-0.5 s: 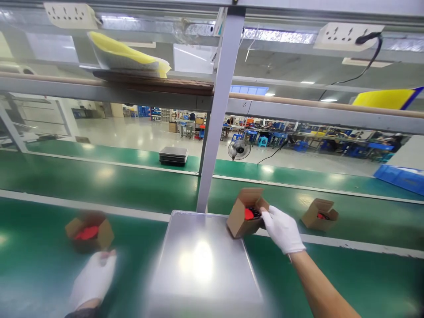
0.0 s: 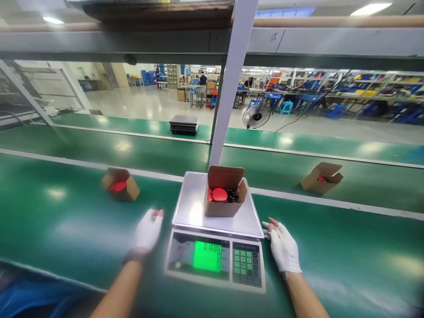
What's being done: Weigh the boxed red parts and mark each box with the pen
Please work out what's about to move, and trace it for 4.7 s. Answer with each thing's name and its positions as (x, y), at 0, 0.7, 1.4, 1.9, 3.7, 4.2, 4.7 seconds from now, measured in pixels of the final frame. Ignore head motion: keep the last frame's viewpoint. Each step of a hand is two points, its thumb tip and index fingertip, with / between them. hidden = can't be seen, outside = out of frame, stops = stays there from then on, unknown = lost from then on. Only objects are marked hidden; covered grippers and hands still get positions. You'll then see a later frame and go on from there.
white pen: hidden (317, 219) (232, 178) (232, 178) hidden hidden (292, 221)
cardboard box with red parts: (225, 193) (223, 192) (226, 188) (226, 188) (116, 189) stops
left hand: (163, 211)/(160, 218) (202, 188)/(195, 194) (204, 183)/(208, 195) (204, 182)/(209, 195) (111, 214)/(111, 212) unknown
right hand: (270, 221)/(269, 217) (264, 197)/(256, 200) (212, 183)/(214, 194) (213, 182)/(215, 194) unknown

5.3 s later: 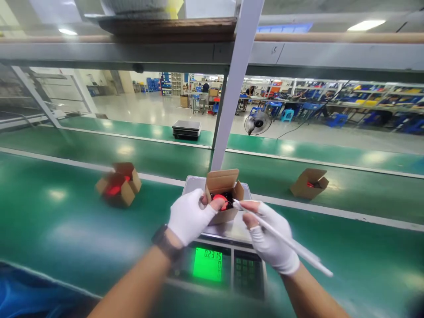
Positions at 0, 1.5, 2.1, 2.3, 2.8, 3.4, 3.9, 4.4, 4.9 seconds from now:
white pen: (285, 238) (232, 189) (237, 191) (251, 214) (237, 231) (233, 183) (233, 182) (242, 195) (254, 187)
cardboard box with red parts: (223, 197) (205, 197) (205, 197) (204, 198) (208, 193) (213, 197) (212, 196) (214, 196) (218, 197)
left hand: (214, 200)/(202, 208) (200, 189)/(204, 201) (200, 190)/(206, 201) (201, 189)/(206, 201) (200, 190)/(205, 201) (200, 190)/(206, 201) (200, 191)/(206, 202) (200, 192)/(202, 192) (202, 190)/(204, 186)
right hand: (247, 216)/(242, 207) (209, 191)/(217, 204) (211, 191)/(217, 203) (216, 190)/(210, 184) (215, 206)/(208, 203) (209, 189)/(215, 202) (208, 187)/(215, 201) (213, 192)/(212, 196) (221, 182)/(220, 187)

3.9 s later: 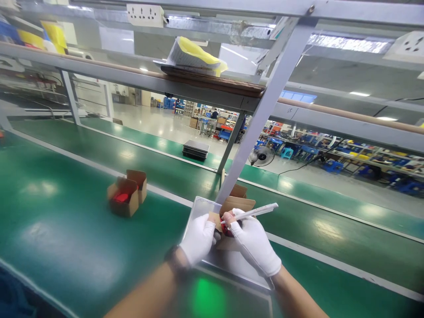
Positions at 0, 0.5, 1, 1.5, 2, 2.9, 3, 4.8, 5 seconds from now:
white pen: (250, 213) (260, 227) (273, 222) (253, 215) (250, 213) (251, 213) (250, 213) hidden hidden
cardboard box with red parts: (233, 223) (233, 223) (233, 225) (233, 222) (234, 223) (234, 222) (234, 222) (113, 194) (113, 194)
cardboard box with red parts: (238, 192) (238, 192) (238, 192) (238, 192) (238, 192) (238, 192) (238, 192) (262, 195) (247, 219)
left hand: (214, 215)/(218, 227) (214, 216)/(215, 216) (216, 214)/(218, 210) stops
right hand: (227, 213)/(230, 228) (231, 219)/(228, 222) (241, 211)/(237, 215) (231, 215)/(233, 228) (229, 216)/(229, 228) (229, 215)/(231, 227) (229, 215)/(231, 228) (271, 197)/(267, 200) (271, 217)/(265, 218)

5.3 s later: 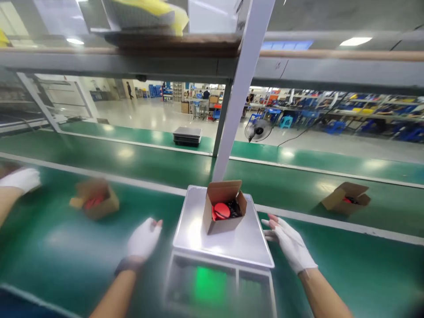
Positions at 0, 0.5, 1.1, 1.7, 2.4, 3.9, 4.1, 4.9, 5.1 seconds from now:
white pen: hidden (303, 239) (259, 208) (231, 198) (233, 197) hidden hidden (302, 251) (316, 231)
cardboard box with red parts: (224, 208) (224, 208) (220, 207) (219, 206) (218, 206) (88, 194) stops
cardboard box with red parts: (346, 199) (346, 199) (346, 199) (346, 199) (346, 199) (262, 178) (266, 190) (222, 207) (222, 207)
left hand: (160, 222)/(156, 232) (166, 213)/(166, 220) (202, 199)/(205, 211) stops
right hand: (271, 221)/(270, 215) (280, 228)/(277, 238) (226, 205)/(225, 214) (211, 199)/(215, 211) (212, 199)/(215, 210) (271, 179)/(267, 181) (281, 187)/(279, 191) (277, 233)/(276, 238) (291, 226)/(287, 235)

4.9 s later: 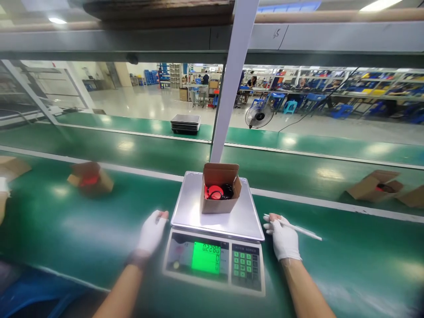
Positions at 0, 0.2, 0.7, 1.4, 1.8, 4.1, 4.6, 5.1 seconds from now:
white pen: (293, 227) (307, 208) (251, 187) (226, 177) (227, 177) hidden hidden hidden
cardboard box with red parts: (220, 190) (220, 190) (218, 189) (219, 188) (219, 187) (120, 179) (120, 179) hidden
cardboard box with red parts: (374, 186) (374, 186) (374, 186) (374, 186) (374, 186) (374, 186) (374, 186) (217, 193)
cardboard box with red parts: (415, 200) (415, 200) (415, 200) (415, 200) (415, 200) (304, 173) hidden hidden
left hand: (166, 212)/(165, 220) (163, 203)/(164, 211) (201, 183)/(202, 195) (196, 183)/(203, 192) (197, 184)/(202, 194) unknown
right hand: (271, 213)/(270, 217) (284, 205)/(280, 213) (220, 185)/(219, 193) (206, 183)/(209, 192) (207, 182)/(210, 192) (322, 165)/(327, 167) unknown

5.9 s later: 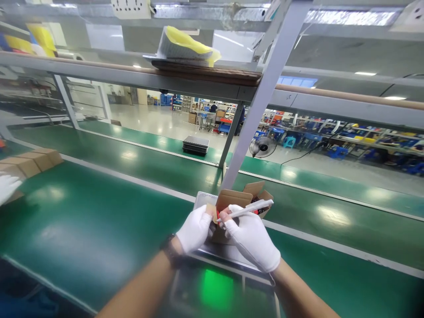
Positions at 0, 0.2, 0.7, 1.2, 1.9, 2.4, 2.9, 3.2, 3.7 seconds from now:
white pen: (245, 210) (242, 209) (243, 209) (243, 208) (270, 217) (342, 265) (318, 282) (320, 284) (286, 289)
cardboard box with red parts: (231, 216) (230, 216) (230, 216) (229, 216) (230, 218) (137, 192) (128, 195) stops
cardboard box with red parts: (259, 197) (259, 197) (259, 197) (259, 197) (259, 197) (259, 197) (259, 197) (259, 197) (243, 225)
left hand: (214, 209)/(215, 222) (213, 208)/(214, 221) (213, 208)/(213, 221) (213, 209)/(215, 220) (221, 215)/(216, 209) (142, 202)/(132, 196) (168, 209)/(164, 211) (256, 220)/(238, 192) (228, 245)/(223, 210)
right hand: (225, 213)/(225, 223) (222, 211)/(223, 222) (222, 210)/(224, 222) (223, 210)/(226, 222) (241, 210)/(240, 219) (306, 240)/(302, 242) (292, 263)/(290, 266) (294, 265)/(291, 268) (262, 257)/(255, 243)

